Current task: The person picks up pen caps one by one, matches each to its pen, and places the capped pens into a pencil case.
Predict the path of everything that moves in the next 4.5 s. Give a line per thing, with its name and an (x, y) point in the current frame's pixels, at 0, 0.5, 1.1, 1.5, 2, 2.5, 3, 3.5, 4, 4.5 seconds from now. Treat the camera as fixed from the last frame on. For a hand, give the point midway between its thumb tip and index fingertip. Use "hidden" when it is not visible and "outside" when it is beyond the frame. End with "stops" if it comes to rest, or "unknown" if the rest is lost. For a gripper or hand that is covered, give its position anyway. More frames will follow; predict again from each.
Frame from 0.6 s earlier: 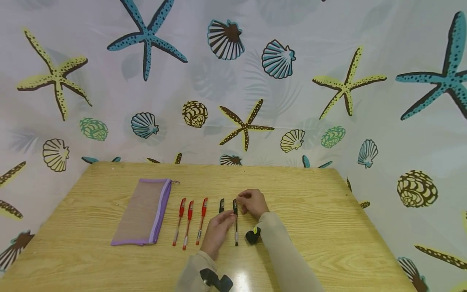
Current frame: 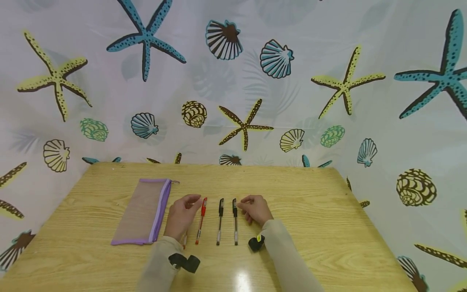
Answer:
left hand: (206, 195) (172, 190) (165, 196) (165, 204) (165, 206) (162, 206) (161, 206) (160, 204) (159, 201) (156, 199)
right hand: (240, 200) (239, 203) (237, 207) (237, 209) (237, 209) (237, 209) (238, 207) (238, 205) (237, 205) (233, 202)

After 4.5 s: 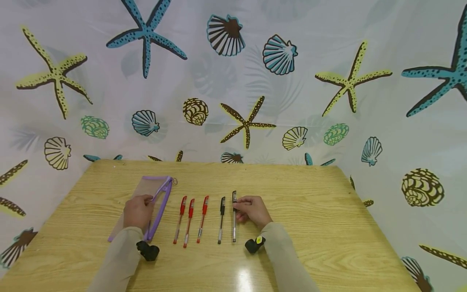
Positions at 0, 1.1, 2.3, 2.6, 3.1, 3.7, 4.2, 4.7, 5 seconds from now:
black capped pen: (234, 216) (212, 212) (190, 210) (186, 209) (180, 209) (173, 210) (170, 210) (167, 209) (165, 208)
right hand: (235, 201) (215, 198) (195, 195) (191, 194) (185, 195) (179, 194) (176, 195) (173, 194) (171, 194)

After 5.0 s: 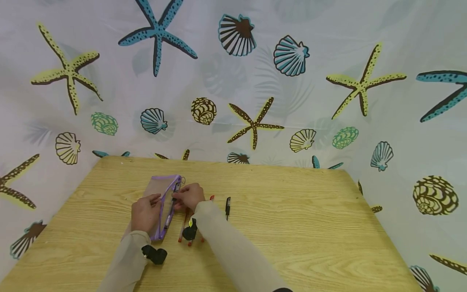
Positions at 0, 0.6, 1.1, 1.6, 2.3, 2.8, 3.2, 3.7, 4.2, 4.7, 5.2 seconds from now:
right hand: (177, 193) (175, 192) (177, 190) (178, 191) (180, 191) (188, 188) (195, 185) (208, 185) (223, 188) (231, 193) (232, 197)

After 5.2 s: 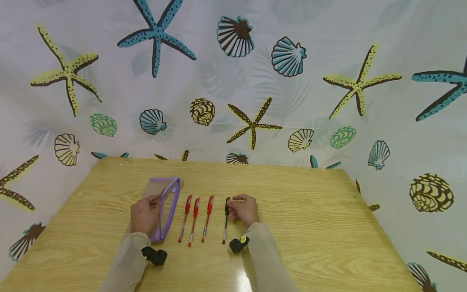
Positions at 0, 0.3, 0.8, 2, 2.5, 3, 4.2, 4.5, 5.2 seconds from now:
black capped pen: (225, 221) (225, 221) (225, 220) (227, 218) (226, 216) (226, 215) (203, 209) (198, 209) (191, 208)
right hand: (231, 197) (230, 199) (228, 204) (229, 202) (230, 200) (230, 199) (209, 192) (203, 193) (197, 192)

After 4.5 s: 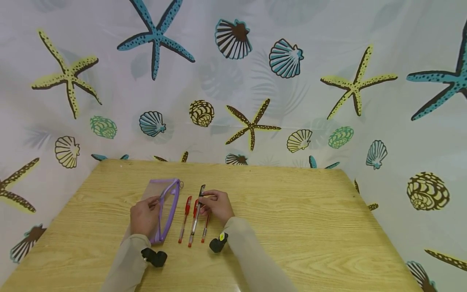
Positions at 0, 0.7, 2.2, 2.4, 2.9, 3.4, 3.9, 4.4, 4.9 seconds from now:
black capped pen: (198, 210) (190, 209) (177, 210) (176, 210) (174, 210) (172, 208) (166, 207) (162, 208) hidden
right hand: (202, 194) (196, 192) (183, 193) (182, 193) (181, 193) (178, 193) (175, 193) (176, 192) (180, 191)

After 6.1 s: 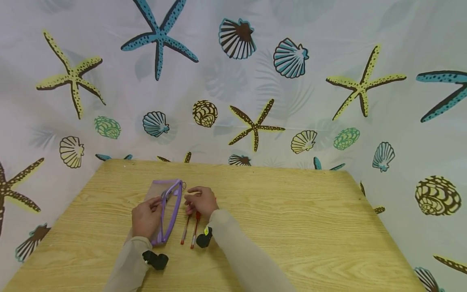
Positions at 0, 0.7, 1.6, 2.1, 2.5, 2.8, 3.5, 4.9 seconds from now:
red capped pen: (213, 201) (213, 201) (213, 201) (213, 201) (209, 222) stops
right hand: (190, 191) (201, 191) (215, 193) (216, 197) (216, 201) stops

